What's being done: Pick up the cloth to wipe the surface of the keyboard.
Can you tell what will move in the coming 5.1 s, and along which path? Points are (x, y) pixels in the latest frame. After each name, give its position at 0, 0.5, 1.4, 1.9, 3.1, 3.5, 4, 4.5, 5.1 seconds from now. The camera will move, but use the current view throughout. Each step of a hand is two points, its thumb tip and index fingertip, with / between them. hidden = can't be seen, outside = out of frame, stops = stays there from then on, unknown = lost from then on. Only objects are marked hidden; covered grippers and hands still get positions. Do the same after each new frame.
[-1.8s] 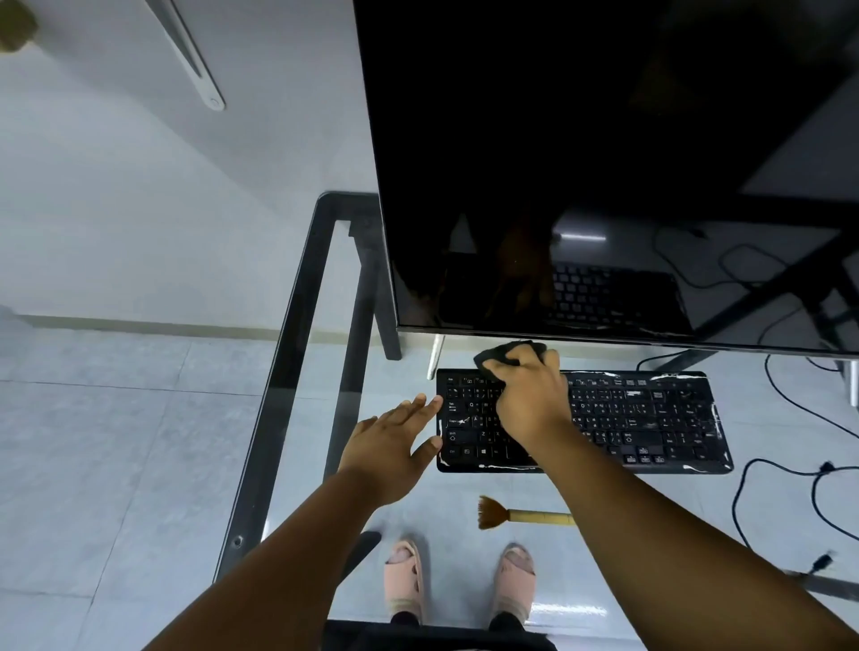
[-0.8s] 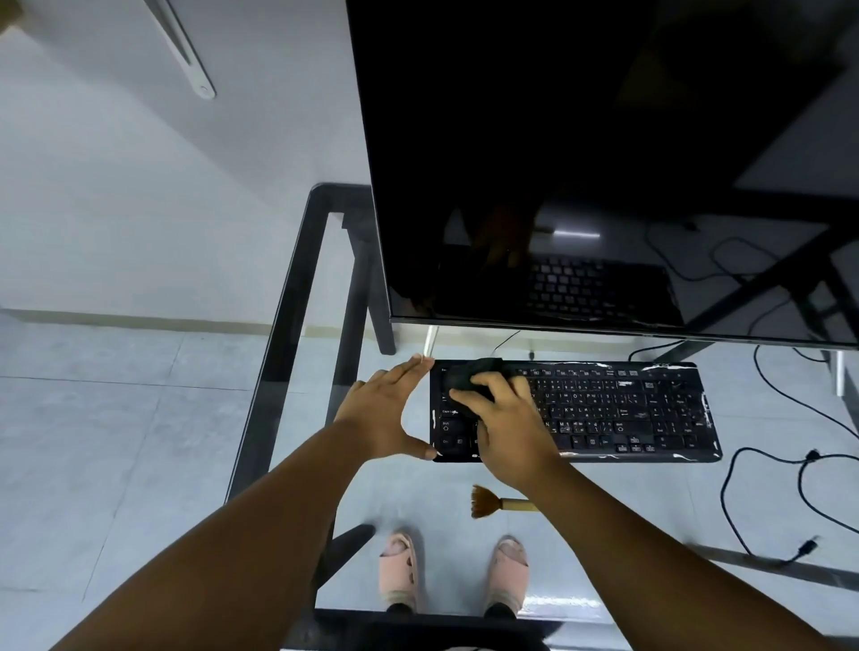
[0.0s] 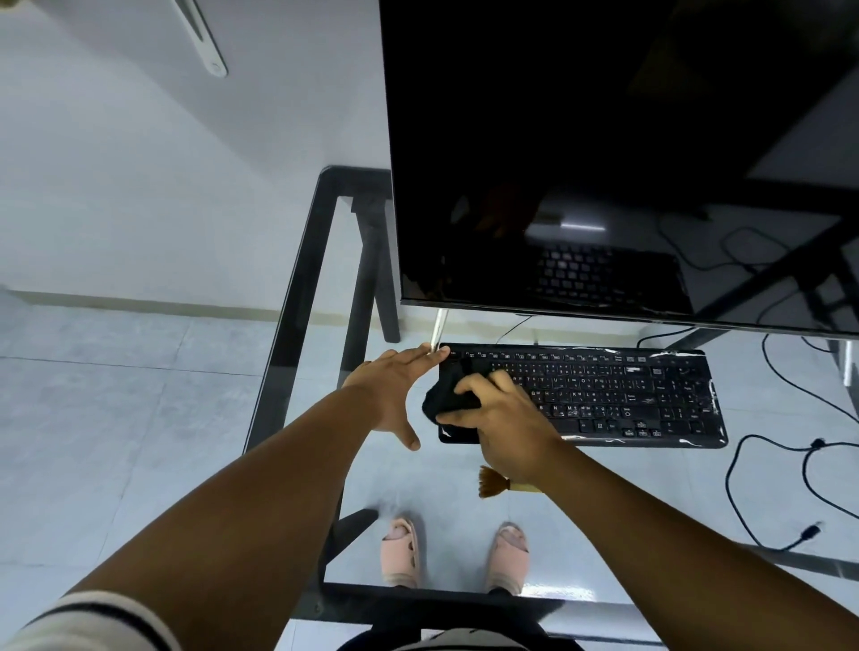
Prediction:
black cleaning cloth: (448, 389) (452, 384) (447, 406) (468, 390) (463, 388) (501, 399) (515, 418) (539, 423) (513, 424)
left hand: (416, 446)/(445, 344) (410, 446)/(444, 345) (407, 446)/(445, 345) (408, 447)/(444, 345) (407, 446)/(442, 346) (409, 443)/(444, 356) (413, 424)/(443, 372) (419, 421)/(440, 370) (412, 415)/(439, 371)
right hand: (486, 422)/(439, 411) (486, 411)/(440, 402) (489, 429)/(437, 428) (504, 416)/(459, 413) (503, 419)/(458, 408) (543, 420)/(504, 424) (556, 439)/(520, 443) (586, 438)/(551, 451) (565, 439)/(517, 447)

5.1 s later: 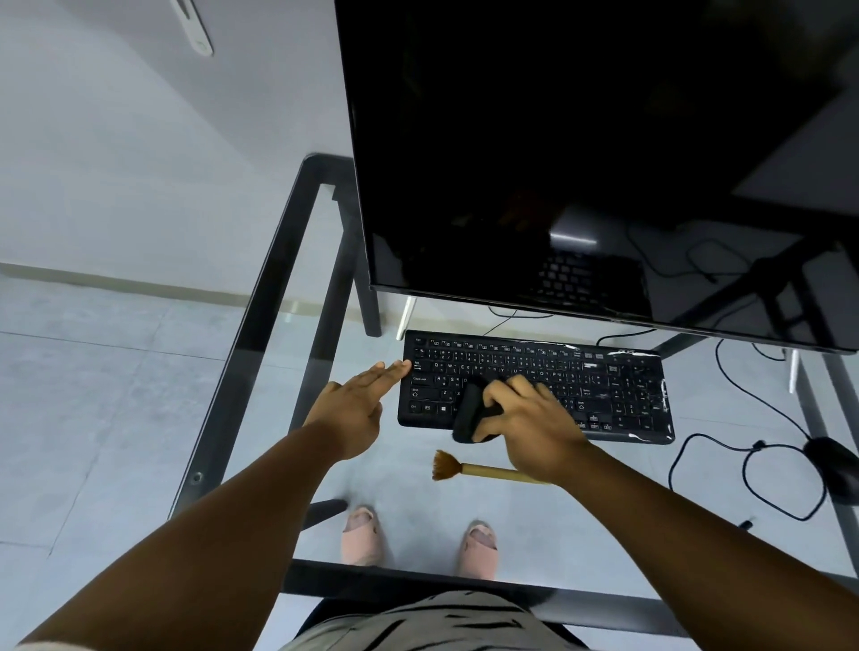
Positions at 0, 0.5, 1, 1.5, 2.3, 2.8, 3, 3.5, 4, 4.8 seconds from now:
black cleaning cloth: (471, 411) (469, 408) (526, 406) (446, 396) (448, 392) (477, 395) (487, 394) (545, 403) (583, 410) (652, 413)
left hand: (374, 398)/(403, 355) (404, 394)/(404, 355) (405, 403)/(398, 360) (401, 410)/(384, 369) (394, 418)/(385, 371) (396, 418)/(386, 373) (390, 419)/(384, 374) (475, 437)/(440, 353) (484, 437)/(470, 332) (517, 433)/(484, 330)
right hand: (520, 427)/(474, 433) (513, 425)/(473, 431) (560, 437)/(524, 421) (453, 428)/(444, 399) (441, 423)/(448, 392) (474, 430)/(479, 399) (482, 425)/(486, 387) (567, 437)/(548, 408) (602, 446)/(588, 418) (651, 450)/(650, 421)

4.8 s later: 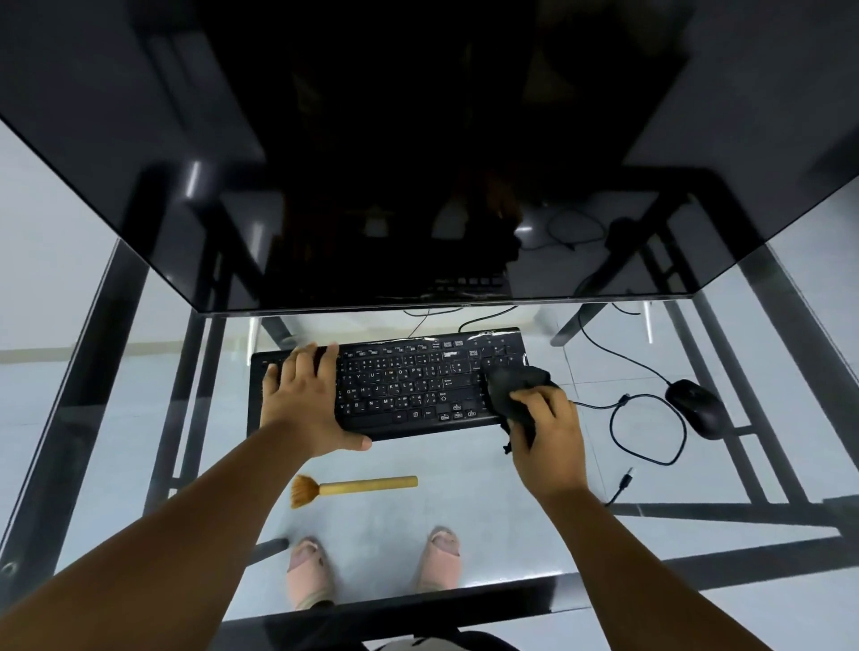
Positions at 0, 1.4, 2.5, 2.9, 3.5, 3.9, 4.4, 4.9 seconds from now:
black cleaning cloth: (513, 391) (535, 376) (506, 329) (507, 328) (501, 345) (477, 343) (446, 341) (423, 338)
left hand: (375, 439)/(331, 339) (408, 438)/(371, 331) (378, 438)/(359, 328) (378, 438)/(356, 323) (376, 445)/(358, 329) (335, 446)/(308, 333) (310, 453)/(296, 335) (309, 453)/(292, 334)
right hand: (518, 427)/(511, 399) (547, 400)/(530, 375) (513, 358)/(498, 317) (519, 358)/(501, 319) (506, 374)/(491, 338) (475, 368)/(470, 335) (438, 366)/(436, 332) (417, 366)/(417, 330)

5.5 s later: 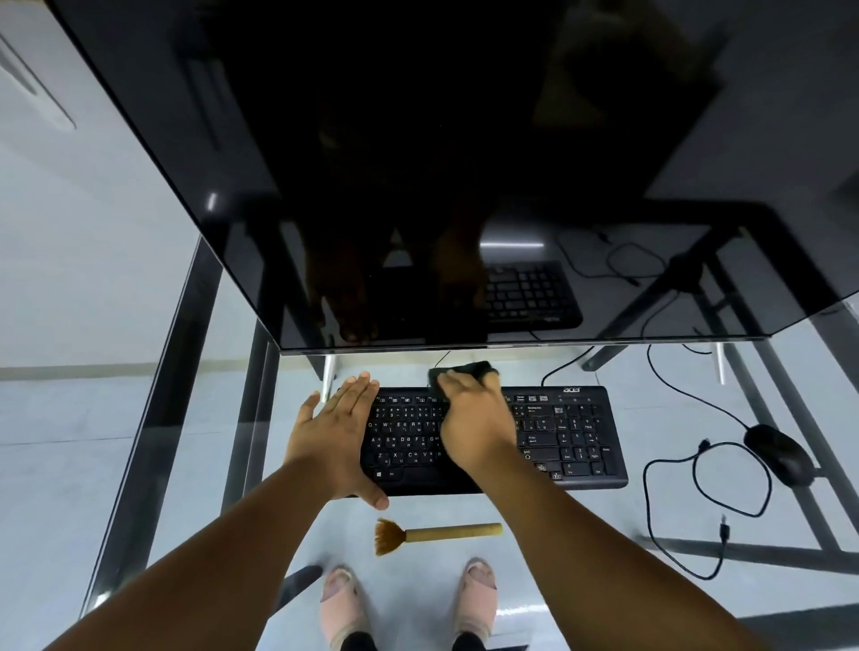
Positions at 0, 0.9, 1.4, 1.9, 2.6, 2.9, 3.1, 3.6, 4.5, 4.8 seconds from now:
black cleaning cloth: (459, 376) (498, 375) (470, 383) (475, 378) (455, 378) (434, 374) (458, 373) (495, 377) (547, 388) (554, 389)
right hand: (458, 411)/(447, 364) (492, 388)/(494, 377) (485, 405)/(474, 365) (483, 413)/(473, 364) (467, 414)/(445, 361) (442, 417)/(414, 366) (467, 417)/(444, 364) (498, 419)/(477, 364) (569, 427)/(526, 384) (563, 412)/(550, 377)

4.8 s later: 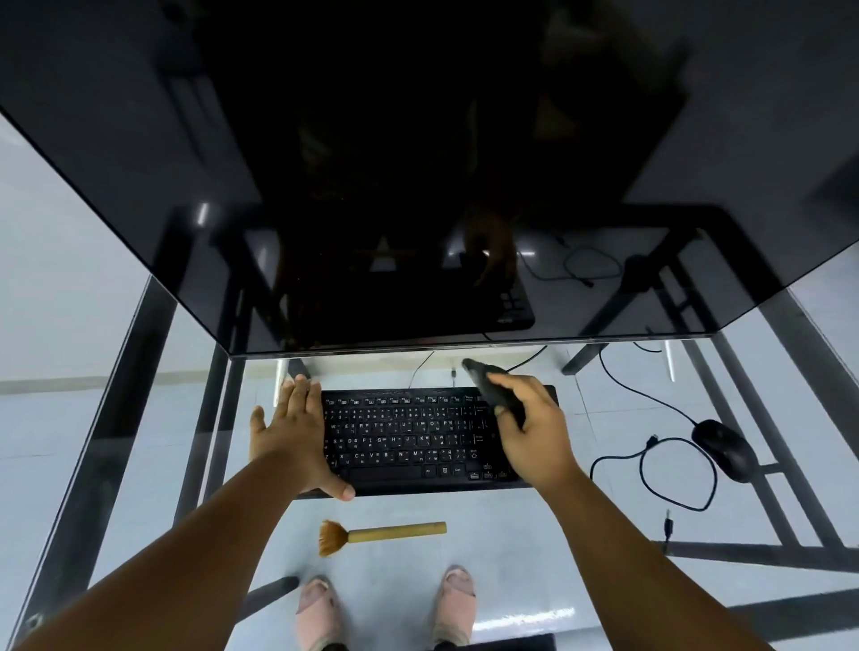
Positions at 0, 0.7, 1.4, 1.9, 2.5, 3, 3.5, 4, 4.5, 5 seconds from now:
black cleaning cloth: (495, 388) (463, 415) (472, 427) (460, 399) (443, 436) (430, 420) (428, 421) (371, 397) (344, 393) (469, 385)
left hand: (353, 494)/(310, 378) (353, 492)/(310, 377) (349, 437)/(333, 408) (437, 429)/(442, 402) (425, 445)/(413, 400) (406, 417)/(390, 397) (343, 484)/(313, 379) (330, 495)/(301, 378) stops
right hand: (505, 410)/(491, 376) (483, 433)/(472, 390) (485, 428)/(494, 426) (484, 399)/(473, 378) (466, 446)/(463, 408) (452, 408)/(462, 373) (426, 442)/(422, 393) (368, 402)/(373, 368) (341, 405)/(341, 371) (468, 396)/(469, 371)

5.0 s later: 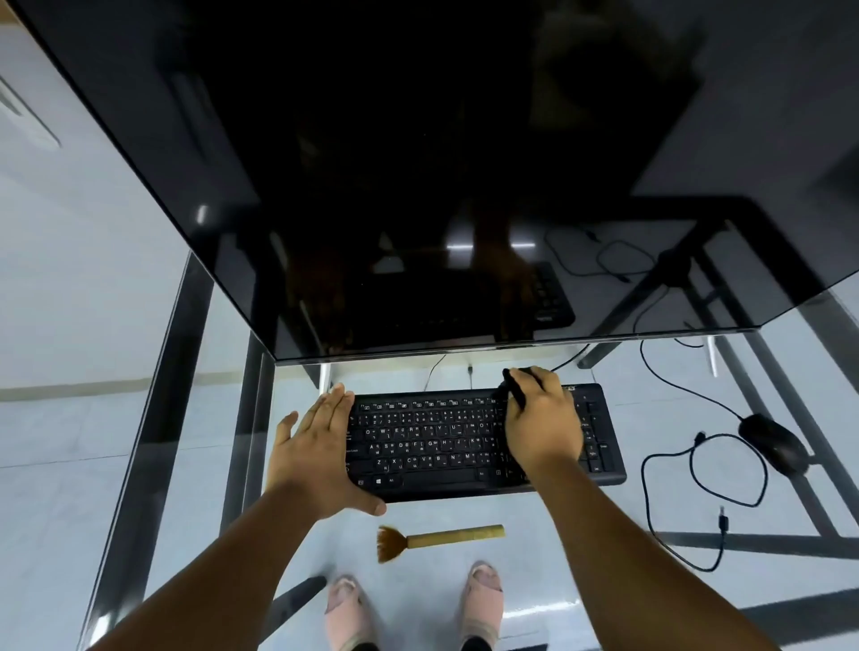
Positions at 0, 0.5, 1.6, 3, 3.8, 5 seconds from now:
black cleaning cloth: (517, 385) (567, 402) (557, 424) (392, 496) (392, 415) (614, 473)
left hand: (392, 496)/(344, 383) (408, 490)/(354, 380) (474, 496)/(452, 380) (332, 496)/(323, 432) (346, 505)/(319, 432) (465, 500)/(440, 382)
right hand: (517, 397)/(515, 371) (559, 417)/(564, 388) (568, 448)/(552, 408) (406, 533)/(373, 498) (407, 438)/(383, 403) (641, 498)/(604, 485)

